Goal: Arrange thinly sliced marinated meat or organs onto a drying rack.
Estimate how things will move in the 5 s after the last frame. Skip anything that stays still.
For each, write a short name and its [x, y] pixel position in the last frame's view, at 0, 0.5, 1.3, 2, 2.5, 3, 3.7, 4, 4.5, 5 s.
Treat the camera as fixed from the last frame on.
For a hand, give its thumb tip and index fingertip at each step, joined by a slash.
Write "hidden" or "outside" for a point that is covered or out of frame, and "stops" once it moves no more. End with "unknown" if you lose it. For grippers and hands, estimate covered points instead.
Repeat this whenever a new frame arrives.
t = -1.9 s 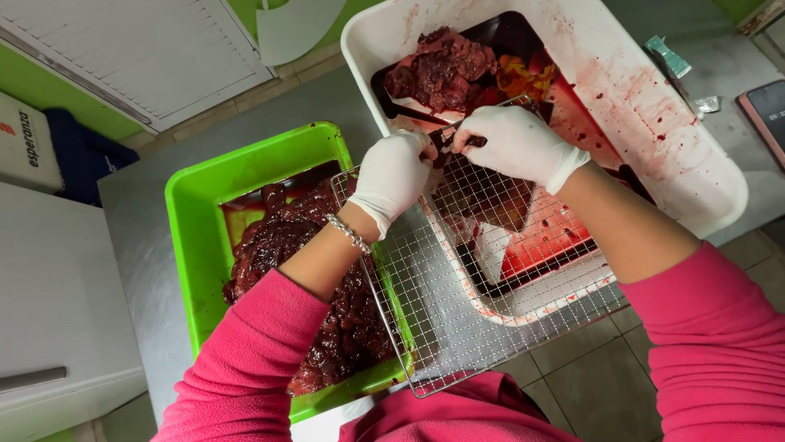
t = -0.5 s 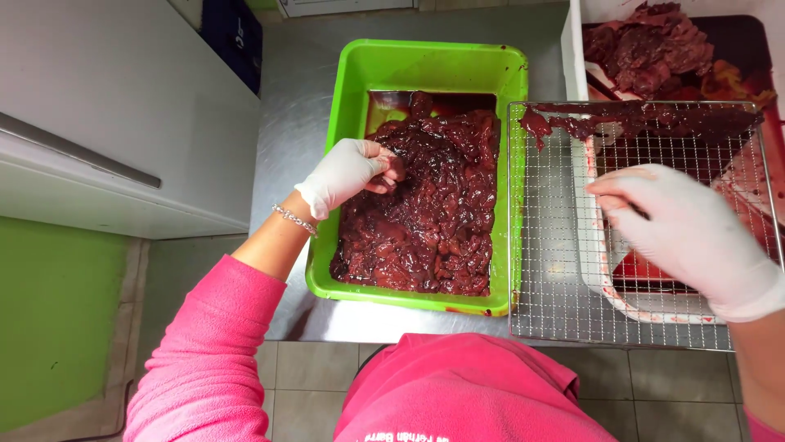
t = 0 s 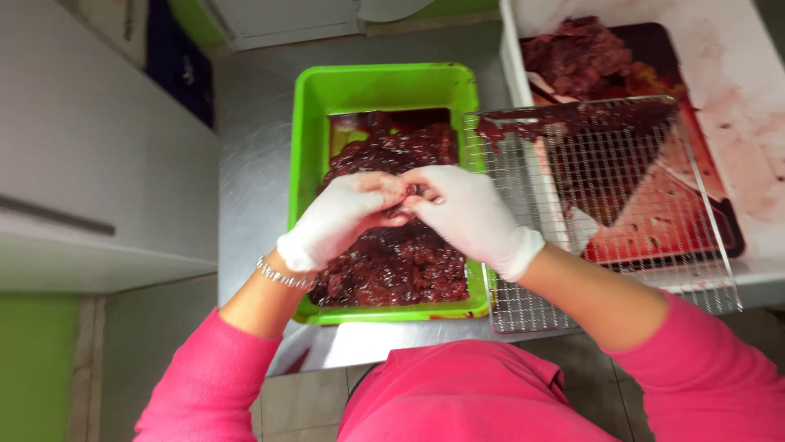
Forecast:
short red meat strip: [408, 196] [388, 212] [401, 205] [453, 187] [477, 201] [495, 150] [503, 151] stops
broad dark meat slice: hidden hidden hidden hidden hidden hidden hidden hidden [371, 240] [383, 229]
left hand: [395, 189]/[408, 191] [395, 225]/[404, 204] [385, 193]/[401, 183] [444, 178]/[448, 143] [467, 203]/[477, 187] [476, 152]/[479, 137] [412, 160]/[423, 152] [356, 243]/[380, 219] [363, 243]/[375, 238] [374, 216]/[385, 224]
right hand: [406, 202]/[402, 177] [489, 190]/[475, 179] [572, 91]/[579, 67] [460, 189]/[449, 182] [485, 206]/[482, 199] [515, 148]/[526, 135] [522, 141]/[531, 124] [512, 170]/[513, 151] [487, 213]/[486, 197] [415, 236]/[408, 200]

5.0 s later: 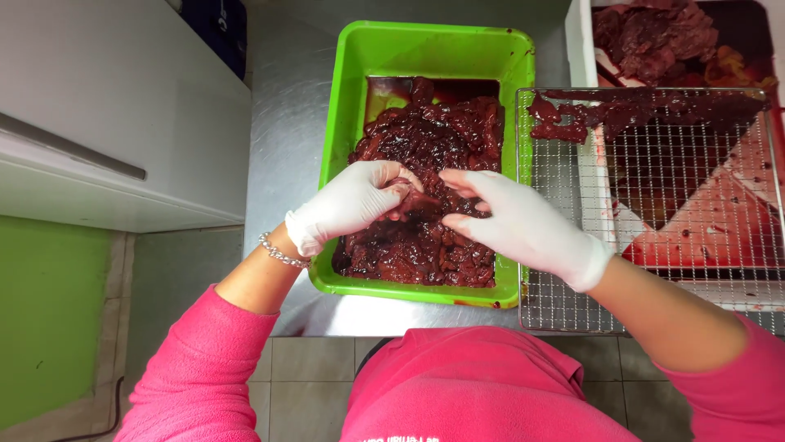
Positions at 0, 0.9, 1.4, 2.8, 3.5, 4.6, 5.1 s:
broad dark meat slice: [415, 204] [634, 192] [705, 166] [709, 157] [712, 157] hidden [749, 141]
narrow dark meat sliver: hidden [448, 180] [459, 197] [469, 197] [461, 201] [514, 170] [541, 179]
left hand: [407, 189]/[417, 199] [462, 186]/[457, 193] [459, 188]/[465, 195] [466, 183]/[477, 186] [460, 187]/[473, 191] [461, 126]/[507, 135] [501, 155]/[548, 164]
right hand: [449, 216]/[446, 176] [643, 164]/[626, 163] [728, 141]/[718, 134] [741, 134]/[750, 124] [755, 128]/[764, 128] [667, 152]/[668, 120] [550, 221]/[552, 203]

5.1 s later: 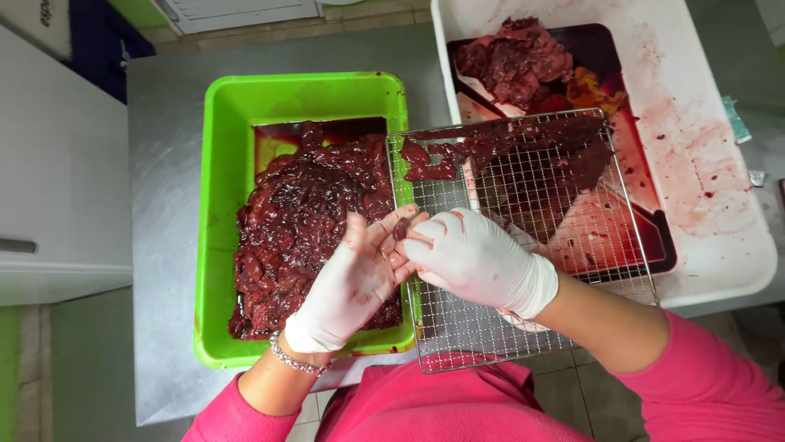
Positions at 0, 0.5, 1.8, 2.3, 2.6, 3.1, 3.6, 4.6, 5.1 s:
narrow dark meat sliver: [402, 230] [442, 240] [534, 224] [533, 227] [531, 218] [526, 204] [531, 207] [520, 151] hidden
left hand: [352, 216]/[413, 211] [430, 249]/[442, 237] [438, 154]/[440, 140] [434, 151]/[420, 137] [418, 136]/[408, 122] [447, 170]/[441, 159] [446, 153]/[446, 140] [519, 167]/[502, 163] [444, 145]/[426, 150]
right hand: [419, 268]/[415, 252] [454, 249]/[448, 237] [536, 229]/[529, 222] [538, 233]/[531, 225] [538, 223]/[530, 212] [532, 209]/[525, 199] [539, 211]/[531, 200] [536, 155]/[535, 146] [556, 141]/[574, 123]

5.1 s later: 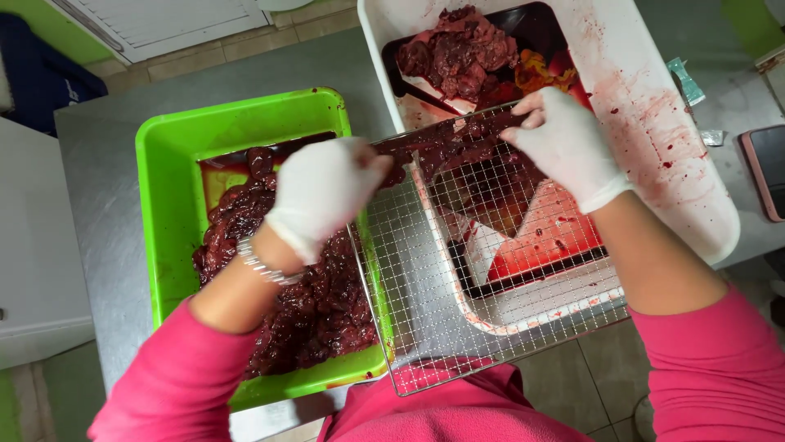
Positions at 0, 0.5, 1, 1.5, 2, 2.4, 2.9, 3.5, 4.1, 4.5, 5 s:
long dark meat strip: hidden hidden hidden [250, 228] [274, 266] [287, 272] [330, 267] [395, 200] stops
left hand: [387, 163]/[372, 168] [253, 240]/[254, 225] [275, 226]/[285, 213] [246, 217]/[258, 207] [260, 269]/[294, 228] [269, 271]/[283, 266] [315, 252]/[324, 258] [372, 198]/[358, 204] [250, 226]/[244, 220] [300, 292]/[314, 272] [278, 267]/[285, 262]
right hand: [506, 137]/[522, 115] [544, 162]/[537, 155] [524, 206]/[513, 196] [479, 241]/[467, 227] [298, 282]/[294, 244] [305, 268]/[304, 258] [356, 266]/[357, 254] [420, 188]/[425, 175] [487, 175]/[489, 159] [465, 215]/[462, 197] [431, 247]/[429, 229]

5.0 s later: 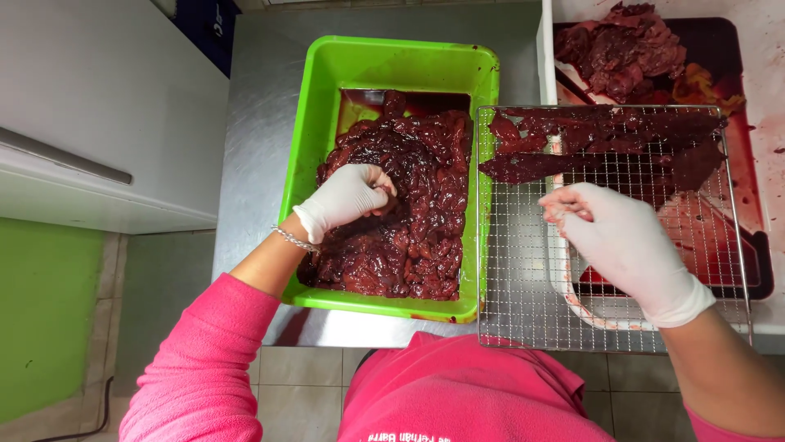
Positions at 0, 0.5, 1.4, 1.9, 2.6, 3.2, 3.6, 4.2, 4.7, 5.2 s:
oval red meat slice: [385, 203] [444, 195] [524, 206] [563, 211] [569, 222] [619, 184] [627, 158] stops
left hand: [385, 198]/[391, 196] [431, 187]/[449, 186] [490, 197]/[499, 187] [556, 227]/[550, 215] [565, 231]/[571, 218] [612, 177]/[601, 176] [602, 151]/[588, 138] [353, 166]/[354, 163] [391, 209]/[398, 201] [393, 170]/[398, 171]
right hand: [553, 215]/[552, 201] [444, 209]/[441, 188] [527, 208]/[532, 200] [575, 219]/[569, 202] [577, 236]/[584, 233] [629, 192]/[635, 191] [646, 167]/[658, 156] [655, 199]/[671, 177] [610, 227]/[619, 199] [577, 237]/[578, 205]

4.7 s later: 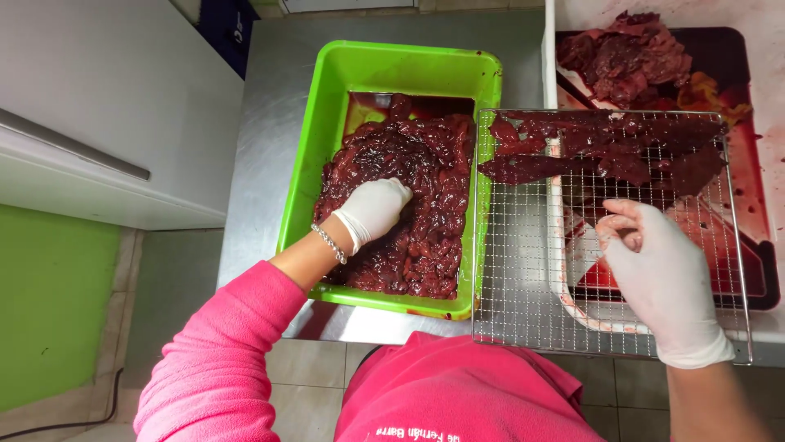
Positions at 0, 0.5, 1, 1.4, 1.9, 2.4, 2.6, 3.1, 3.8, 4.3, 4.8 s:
ragged dark meat slice: hidden [395, 170] [442, 192] [483, 193] [490, 215] [530, 231] [528, 228] [508, 190] [518, 195] stops
left hand: [392, 210]/[399, 202] [394, 170]/[399, 172] [445, 172]/[428, 203] [465, 196]/[475, 199] [478, 220]/[476, 222] [520, 234]/[520, 230] [514, 231]/[511, 227] [482, 186]/[470, 175] [395, 240]/[398, 223] [401, 234]/[409, 224] [408, 225]/[416, 223]
right hand: [603, 230]/[614, 203] [570, 239]/[572, 207] [451, 200]/[451, 160] [496, 180]/[483, 178] [486, 223]/[483, 220] [542, 238]/[535, 230] [540, 237]/[536, 229] [527, 197]/[538, 189] [585, 219]/[580, 213] [565, 233]/[563, 226] [540, 241]/[537, 243]

